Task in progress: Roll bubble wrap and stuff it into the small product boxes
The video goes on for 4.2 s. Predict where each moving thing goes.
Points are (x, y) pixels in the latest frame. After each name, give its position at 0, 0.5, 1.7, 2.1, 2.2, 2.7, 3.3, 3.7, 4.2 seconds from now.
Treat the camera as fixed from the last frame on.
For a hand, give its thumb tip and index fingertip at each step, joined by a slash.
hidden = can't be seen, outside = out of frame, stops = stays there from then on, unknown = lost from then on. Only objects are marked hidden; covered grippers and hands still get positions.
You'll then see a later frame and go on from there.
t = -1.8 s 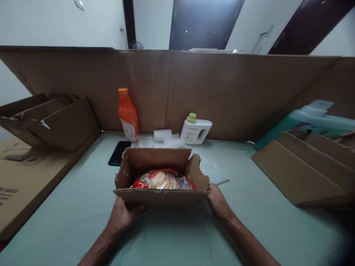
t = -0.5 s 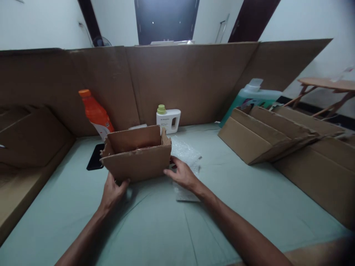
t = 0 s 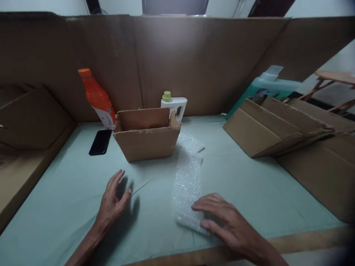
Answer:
bubble wrap strip: (189, 191) (189, 199) (151, 216) (152, 231) (150, 239) (151, 214) (148, 210) (148, 206) (151, 213)
left hand: (129, 185)/(123, 169) (180, 224)/(178, 204) (139, 256)/(142, 257) outside outside (138, 227)/(142, 215) (139, 257)/(144, 236) (140, 227)/(142, 213) (141, 224)/(142, 210)
right hand: (197, 209)/(190, 198) (194, 167)/(196, 169) (175, 227)/(169, 213) (156, 201)/(151, 188) (169, 231)/(159, 208) (171, 234)/(174, 211) (162, 241)/(154, 238) (163, 236)/(155, 230) (162, 237)/(156, 226)

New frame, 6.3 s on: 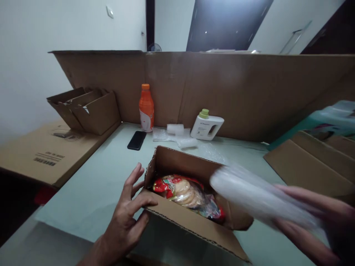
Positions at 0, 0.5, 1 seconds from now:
small cardboard box with clear-and-red snack bag: (191, 203) (185, 201) (190, 192)
left hand: (145, 202)/(158, 202) (145, 205)/(157, 198) (151, 201)/(143, 174)

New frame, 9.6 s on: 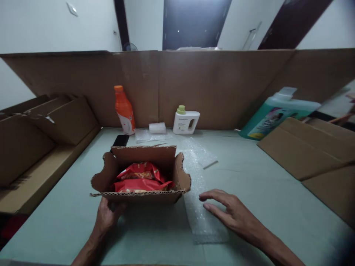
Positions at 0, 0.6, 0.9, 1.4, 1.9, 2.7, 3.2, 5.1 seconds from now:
small cardboard box with red snack bags: (142, 179) (152, 155) (150, 155) (157, 155) (156, 150) (152, 152) (152, 152) (155, 149)
bubble wrap strip: (201, 203) (201, 203) (201, 203) (201, 203) (201, 203) (194, 198) (190, 199) (189, 202)
left hand: (124, 198)/(117, 194) (134, 173)/(130, 167) (135, 174)/(130, 170) (135, 173)/(134, 175) (135, 170)/(134, 167) (130, 171)/(126, 157) (178, 225)/(174, 196) (136, 169)/(131, 156)
right hand: (203, 203)/(196, 196) (177, 177)/(173, 166) (177, 179)/(173, 164) (178, 176)/(176, 170) (175, 172)/(176, 166) (209, 241)/(203, 227) (202, 206)/(197, 202) (177, 180)/(178, 163)

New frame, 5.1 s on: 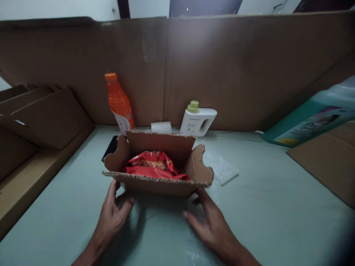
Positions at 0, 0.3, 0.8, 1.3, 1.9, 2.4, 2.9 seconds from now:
bubble wrap strip: (201, 233) (201, 233) (198, 249) (199, 256) outside (195, 262) outside
left hand: (131, 192)/(125, 171) (122, 233)/(117, 203) outside outside outside outside/(158, 231) outside/(164, 241)
right hand: (187, 209)/(188, 184) outside/(216, 245) outside outside outside outside/(198, 264) outside

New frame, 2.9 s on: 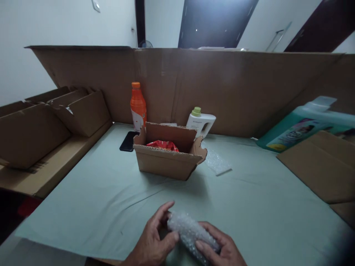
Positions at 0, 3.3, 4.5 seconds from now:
small cardboard box with red snack bags: (168, 154) (47, 139) (40, 139)
bubble wrap strip: (191, 235) (60, 121) hidden
left hand: (173, 232)/(171, 201) (46, 166)/(15, 159) (98, 149)/(89, 137)
right hand: (198, 239)/(190, 231) (80, 142)/(81, 127) (137, 160)/(134, 158)

